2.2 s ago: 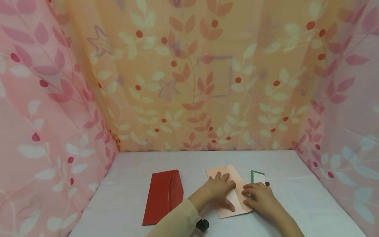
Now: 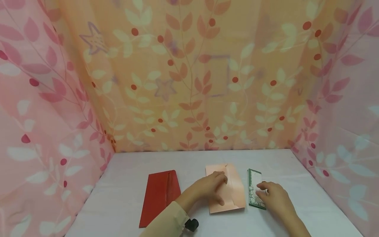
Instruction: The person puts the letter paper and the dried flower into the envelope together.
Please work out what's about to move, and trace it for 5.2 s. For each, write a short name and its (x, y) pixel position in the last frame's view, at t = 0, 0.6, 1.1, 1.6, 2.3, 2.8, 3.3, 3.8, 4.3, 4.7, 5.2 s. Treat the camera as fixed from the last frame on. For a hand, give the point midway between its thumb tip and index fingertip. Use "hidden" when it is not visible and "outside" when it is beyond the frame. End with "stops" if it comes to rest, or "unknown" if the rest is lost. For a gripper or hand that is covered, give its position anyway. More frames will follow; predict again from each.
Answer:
folded green and white letter paper: (256, 188) (256, 188) (257, 190) (257, 189) (254, 188) (255, 191) (255, 181) (242, 180) (236, 183) (236, 185) (235, 187)
right hand: (257, 192) (261, 199) (262, 200) (259, 200) (260, 195) (261, 194) (262, 186) (248, 186) (242, 189) (241, 187) (239, 188)

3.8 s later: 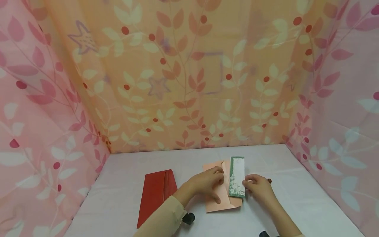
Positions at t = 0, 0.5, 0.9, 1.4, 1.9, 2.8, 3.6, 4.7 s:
folded green and white letter paper: (237, 177) (232, 180) (232, 182) (231, 183) (229, 184) (227, 184) (227, 184) hidden
right hand: (244, 182) (238, 186) (237, 183) (235, 184) (233, 185) (227, 185) (225, 182) (223, 181)

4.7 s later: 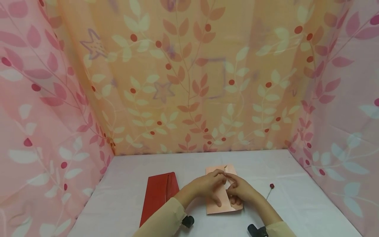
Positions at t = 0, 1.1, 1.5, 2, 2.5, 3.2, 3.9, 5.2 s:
small red dried flower: (271, 190) (271, 190) (271, 190) (271, 190) (270, 189) (270, 188) (266, 187) (265, 181)
right hand: (225, 184) (246, 191) (254, 189) (266, 187) (271, 190) (271, 193) (272, 193) (268, 187)

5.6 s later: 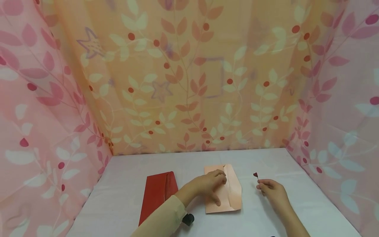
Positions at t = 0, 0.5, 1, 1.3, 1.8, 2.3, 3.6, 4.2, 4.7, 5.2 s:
small red dried flower: (257, 178) (247, 178) (236, 177) (230, 177) (226, 178) (224, 180) hidden hidden hidden hidden
right hand: (259, 184) (247, 182) (236, 183) (231, 182) (226, 184) (225, 185) (222, 185) (220, 184) (219, 185) (223, 185)

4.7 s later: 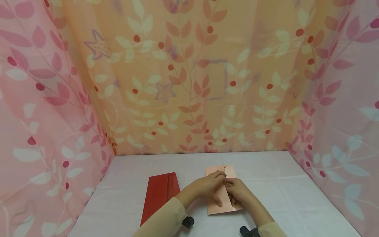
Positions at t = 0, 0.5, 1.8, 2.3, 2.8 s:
left hand: (225, 196) (224, 197) (226, 199) (221, 200) (210, 205)
right hand: (221, 187) (225, 186) (233, 189) (234, 190) (237, 192)

